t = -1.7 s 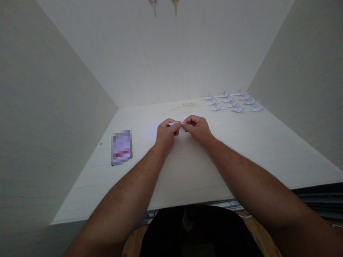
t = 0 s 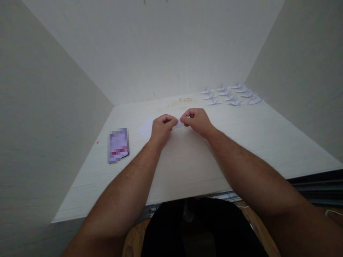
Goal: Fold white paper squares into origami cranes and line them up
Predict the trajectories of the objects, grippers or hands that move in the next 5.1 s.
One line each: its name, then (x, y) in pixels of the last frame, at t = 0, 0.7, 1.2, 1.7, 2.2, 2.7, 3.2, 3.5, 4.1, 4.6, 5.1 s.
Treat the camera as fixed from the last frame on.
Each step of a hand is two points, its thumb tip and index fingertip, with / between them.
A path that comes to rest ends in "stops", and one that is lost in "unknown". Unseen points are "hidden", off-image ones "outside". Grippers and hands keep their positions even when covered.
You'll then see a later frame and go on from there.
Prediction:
white origami crane: (180, 123) (175, 117) (176, 117) (175, 116) (175, 117) stops

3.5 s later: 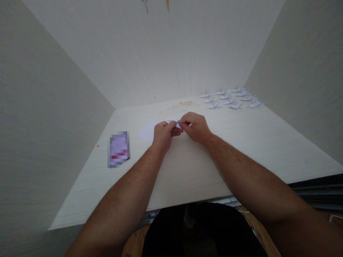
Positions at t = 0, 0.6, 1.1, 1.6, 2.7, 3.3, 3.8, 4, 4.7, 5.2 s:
left hand: (178, 123)/(176, 125) (179, 123)/(178, 125) (178, 123)/(176, 124) (179, 124)/(176, 127) (180, 124)/(178, 126) (178, 124)/(177, 127) (183, 125)/(179, 131) stops
right hand: (181, 123)/(178, 127) (181, 123)/(177, 126) (182, 121)/(179, 119) (181, 123)/(182, 126) (181, 123)/(183, 126) (181, 123)/(182, 126) (180, 123)/(182, 125) stops

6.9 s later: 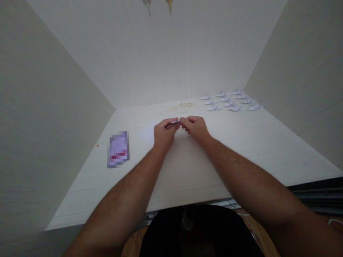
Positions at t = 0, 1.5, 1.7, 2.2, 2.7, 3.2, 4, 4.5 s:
left hand: (179, 126)/(178, 120) (179, 126)/(179, 129) (179, 126)/(178, 129) (180, 124)/(179, 128) (180, 125)/(178, 129) (179, 125)/(178, 129) (179, 123)/(177, 123) (178, 123)/(176, 125)

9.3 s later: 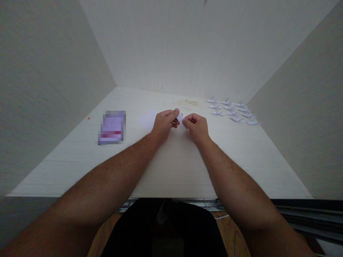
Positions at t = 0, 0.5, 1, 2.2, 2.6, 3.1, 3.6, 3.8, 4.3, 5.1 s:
left hand: (181, 111)/(180, 118) (183, 117)/(178, 122) (183, 118)/(181, 117) (186, 119)/(181, 118) (184, 118)/(181, 118) stops
right hand: (183, 120)/(185, 123) (184, 117)/(185, 118) (186, 118)/(184, 118) (184, 117)/(185, 118) (185, 117)/(186, 118) (184, 117)/(185, 119) (184, 118)/(185, 120) (184, 117)/(186, 119) (184, 117)/(186, 118) (185, 117)/(190, 115)

